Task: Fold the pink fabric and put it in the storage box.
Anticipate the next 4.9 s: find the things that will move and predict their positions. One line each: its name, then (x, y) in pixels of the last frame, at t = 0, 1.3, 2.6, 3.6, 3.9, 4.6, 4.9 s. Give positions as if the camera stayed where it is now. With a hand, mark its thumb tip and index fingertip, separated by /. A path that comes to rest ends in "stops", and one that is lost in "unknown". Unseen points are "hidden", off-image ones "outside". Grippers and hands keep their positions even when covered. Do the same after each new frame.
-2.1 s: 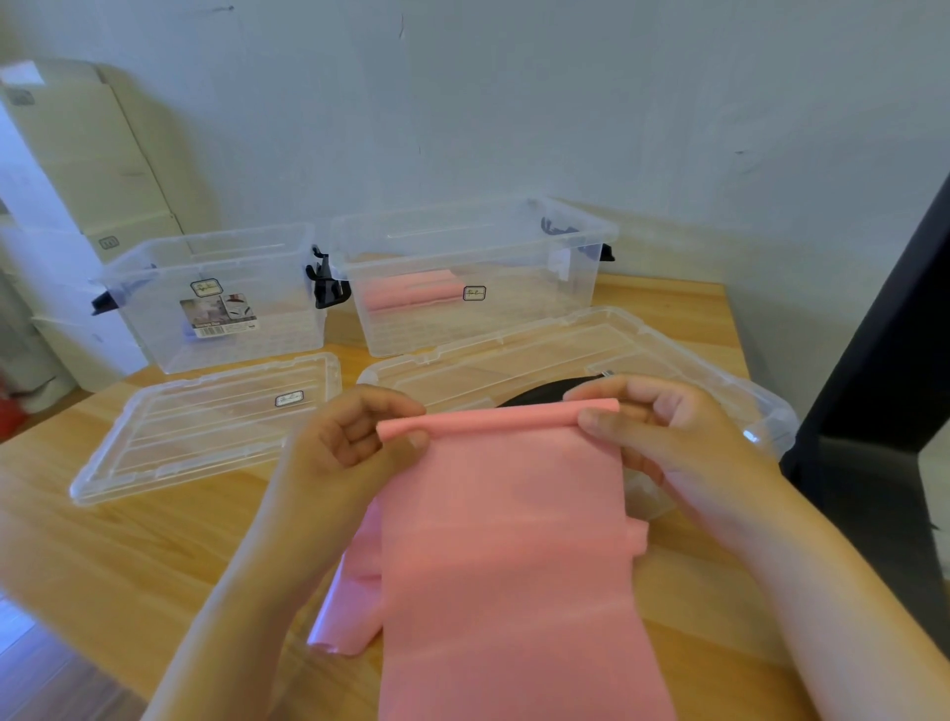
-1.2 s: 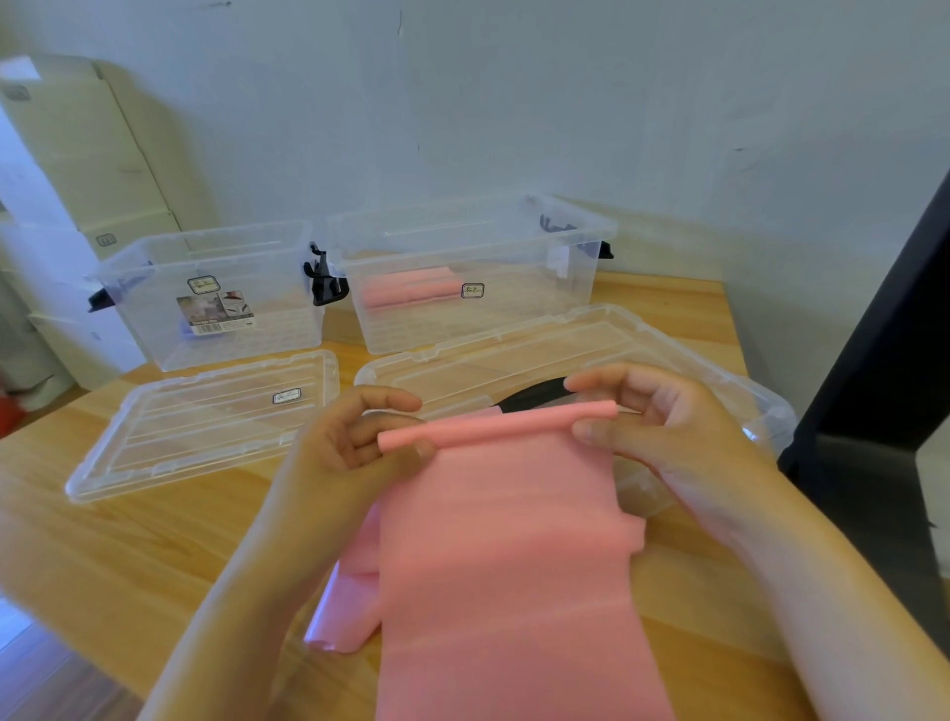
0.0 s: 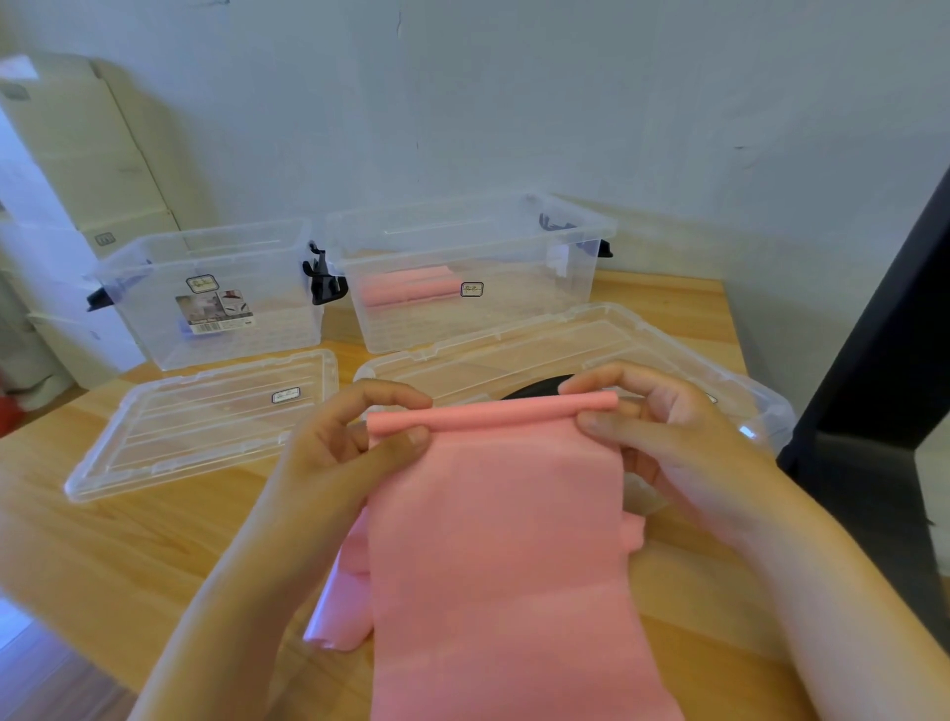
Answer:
pink fabric strip: (499, 543) (501, 550) (501, 549) (511, 522) (519, 522) (516, 531) (506, 534)
left hand: (447, 441)/(437, 414) (473, 471)/(442, 429) (484, 451)/(448, 431) (459, 428)/(440, 407) (458, 419)/(446, 410) (464, 425)/(434, 420) (454, 436)/(426, 427)
right hand: (570, 425)/(559, 400) (559, 432)/(553, 416) (550, 442)/(546, 412) (567, 392)/(596, 373) (573, 393)/(589, 378) (553, 417)/(553, 392) (551, 429)/(544, 410)

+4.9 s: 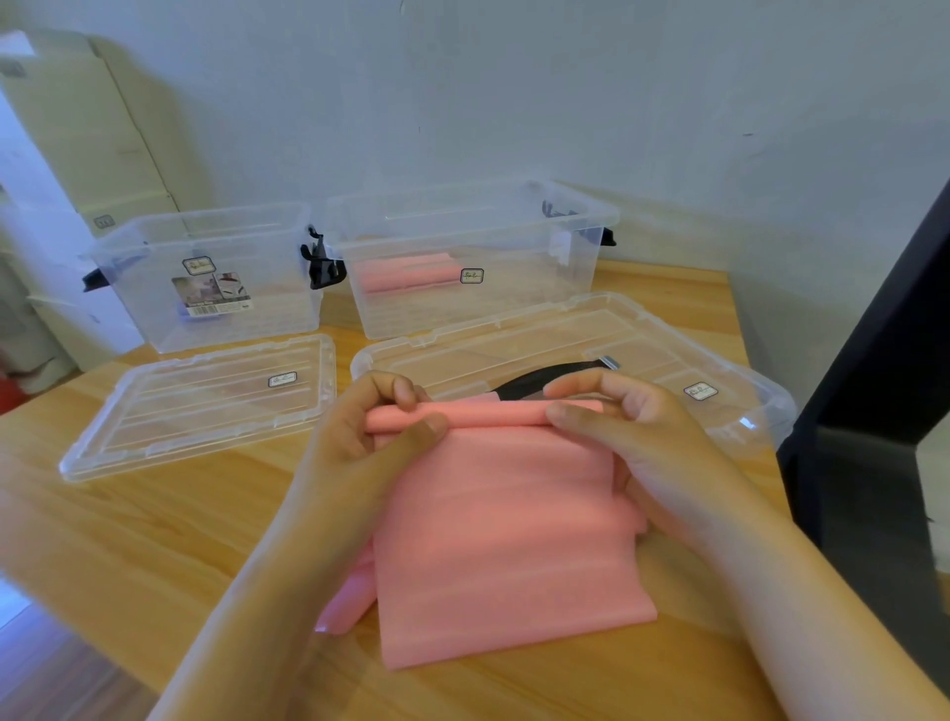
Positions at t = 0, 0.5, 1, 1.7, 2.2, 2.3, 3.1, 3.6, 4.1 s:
pink fabric strip: (500, 520) (494, 517) (493, 508) (492, 500) (491, 493) (493, 490) (491, 483) stops
left hand: (449, 421)/(421, 411) (448, 434)/(435, 402) (459, 436)/(435, 409) (474, 436)/(440, 417) (463, 426)/(442, 406) (469, 424)/(442, 407) (471, 449)/(442, 413) (477, 432)/(456, 420) (467, 423)/(443, 403)
right hand: (548, 416)/(542, 397) (525, 431)/(536, 404) (535, 427)/(531, 404) (537, 424)/(537, 409) (541, 427)/(535, 407) (541, 431)/(540, 403) (546, 420)/(531, 420) (539, 441)/(544, 406) (533, 444)/(538, 411)

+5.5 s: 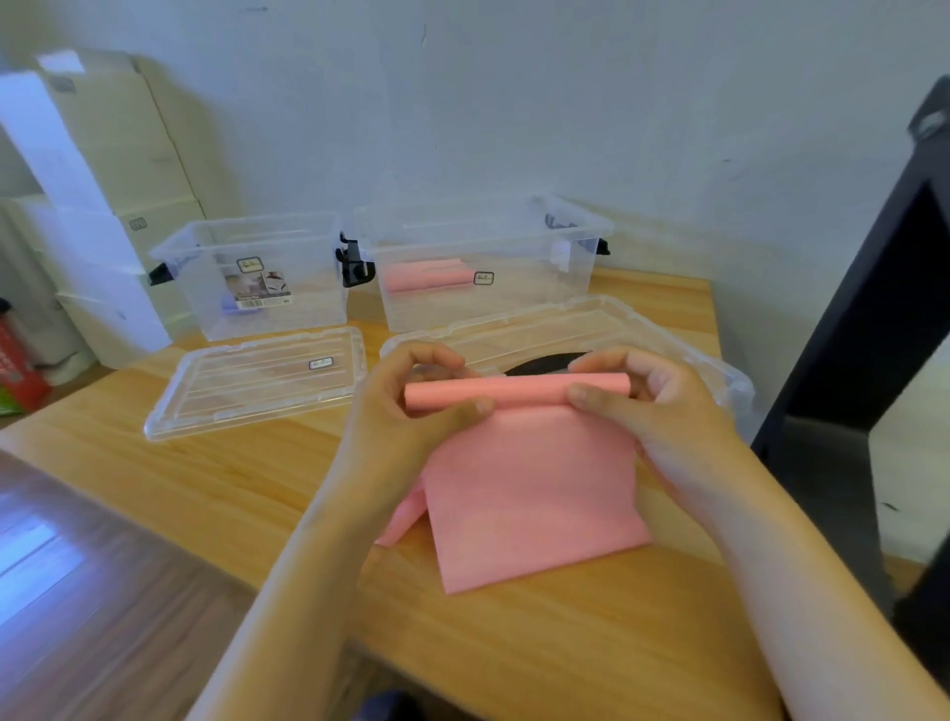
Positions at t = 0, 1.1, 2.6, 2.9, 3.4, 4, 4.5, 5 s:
pink fabric strip: (524, 468) (526, 470) (516, 456) (514, 453) (515, 447) (508, 438) stops
left hand: (492, 402)/(466, 369) (487, 418)/(474, 411) (465, 431)/(455, 406) (484, 428)/(469, 409) (478, 428)/(475, 409) (494, 444)/(474, 415) (488, 425)/(478, 409) (493, 418)/(477, 406)
right hand: (563, 392)/(567, 370) (579, 405)/(589, 402) (572, 418)/(568, 401) (567, 432)/(573, 402) (566, 429)/(570, 398) (559, 431)/(561, 382) (573, 410)/(590, 385) (579, 407)/(588, 387)

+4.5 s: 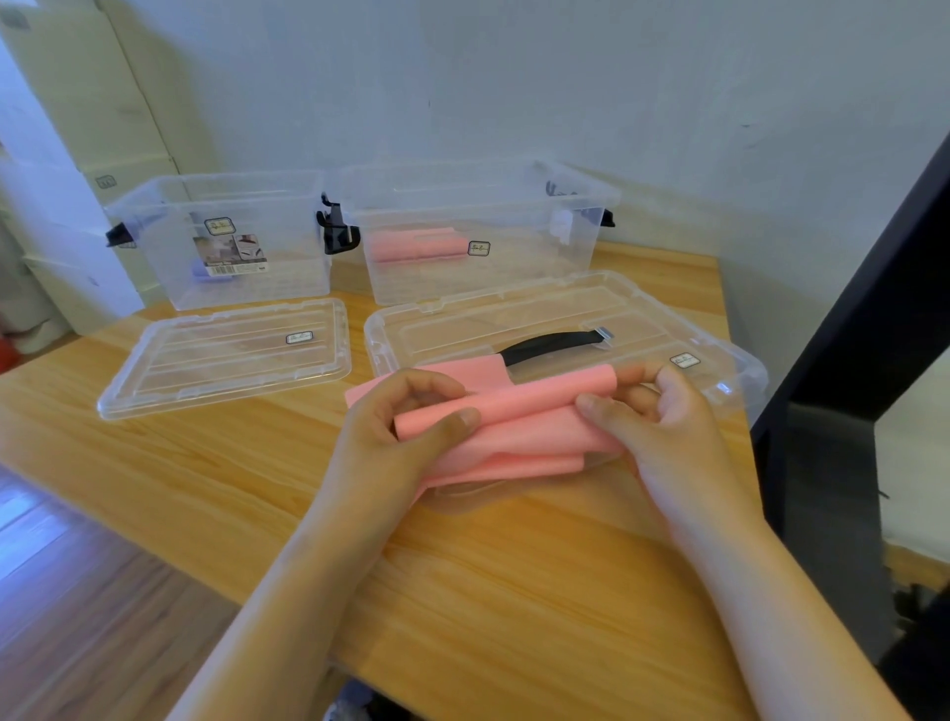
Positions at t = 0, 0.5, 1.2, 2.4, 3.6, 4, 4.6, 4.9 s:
pink fabric strip: (505, 424) (505, 422) (490, 432) (500, 438) (495, 444) (494, 436) (486, 426) (497, 452)
left hand: (481, 413)/(469, 395) (487, 405)/(469, 391) (467, 425)/(456, 389) (478, 429)/(458, 390) (471, 434)/(457, 385) (488, 427)/(454, 373) (468, 425)/(448, 376) (460, 390)/(463, 389)
right hand: (576, 397)/(596, 369) (584, 394)/(594, 372) (553, 437)/(562, 394) (566, 429)/(562, 393) (566, 422)/(573, 392) (565, 430)/(571, 385) (582, 423)/(566, 394) (597, 402)/(580, 395)

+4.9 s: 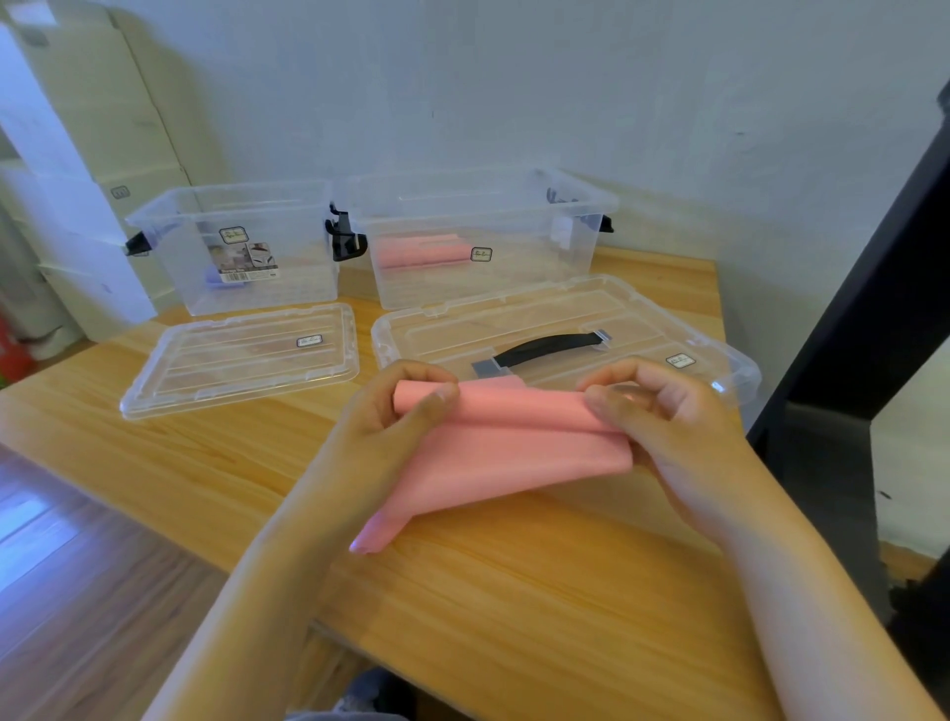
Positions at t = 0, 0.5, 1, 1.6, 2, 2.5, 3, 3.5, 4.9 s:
pink fabric strip: (497, 444) (494, 431) (505, 418) (543, 490) (517, 491) (498, 478) (507, 483) (506, 494) (506, 470)
left hand: (463, 387)/(466, 386) (464, 405)/(450, 365) (479, 404)/(472, 377) (496, 447)/(480, 389) (506, 417)/(482, 383) (461, 410)/(438, 376) (469, 412)/(445, 384) (468, 403)/(463, 391) (489, 421)/(469, 389)
right hand: (590, 397)/(575, 392) (579, 413)/(566, 398) (583, 406)/(589, 362) (633, 394)/(599, 400) (591, 399)/(583, 381) (571, 397)/(592, 363) (575, 394)/(588, 362) (559, 434)/(572, 391) (579, 423)/(571, 393)

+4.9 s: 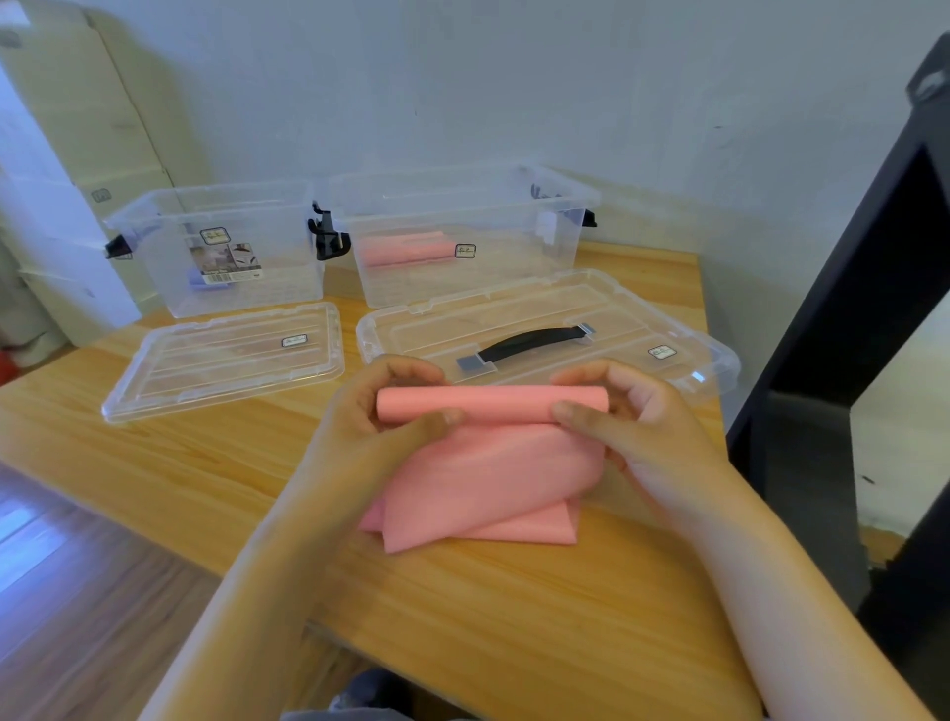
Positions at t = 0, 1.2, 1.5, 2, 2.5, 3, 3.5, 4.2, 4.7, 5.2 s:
pink fabric strip: (487, 462) (491, 494) (499, 494) (497, 479) (499, 464) (499, 456) (495, 446) (492, 456) (492, 448) (498, 449)
left hand: (469, 414)/(449, 383) (469, 412)/(457, 413) (480, 437)/(456, 400) (466, 431)/(443, 387) (471, 433)/(450, 379) (461, 420)/(448, 379) (456, 395)/(445, 385) (468, 425)/(446, 398) (463, 409)/(449, 388) (472, 405)/(451, 382)
right hand: (557, 413)/(550, 385) (553, 423)/(553, 390) (551, 417)/(547, 395) (548, 418)/(553, 388) (553, 410)/(555, 372) (556, 406)/(559, 374) (558, 393)/(573, 373) (549, 403)/(545, 389) (544, 428)/(546, 389) (547, 414)/(544, 392)

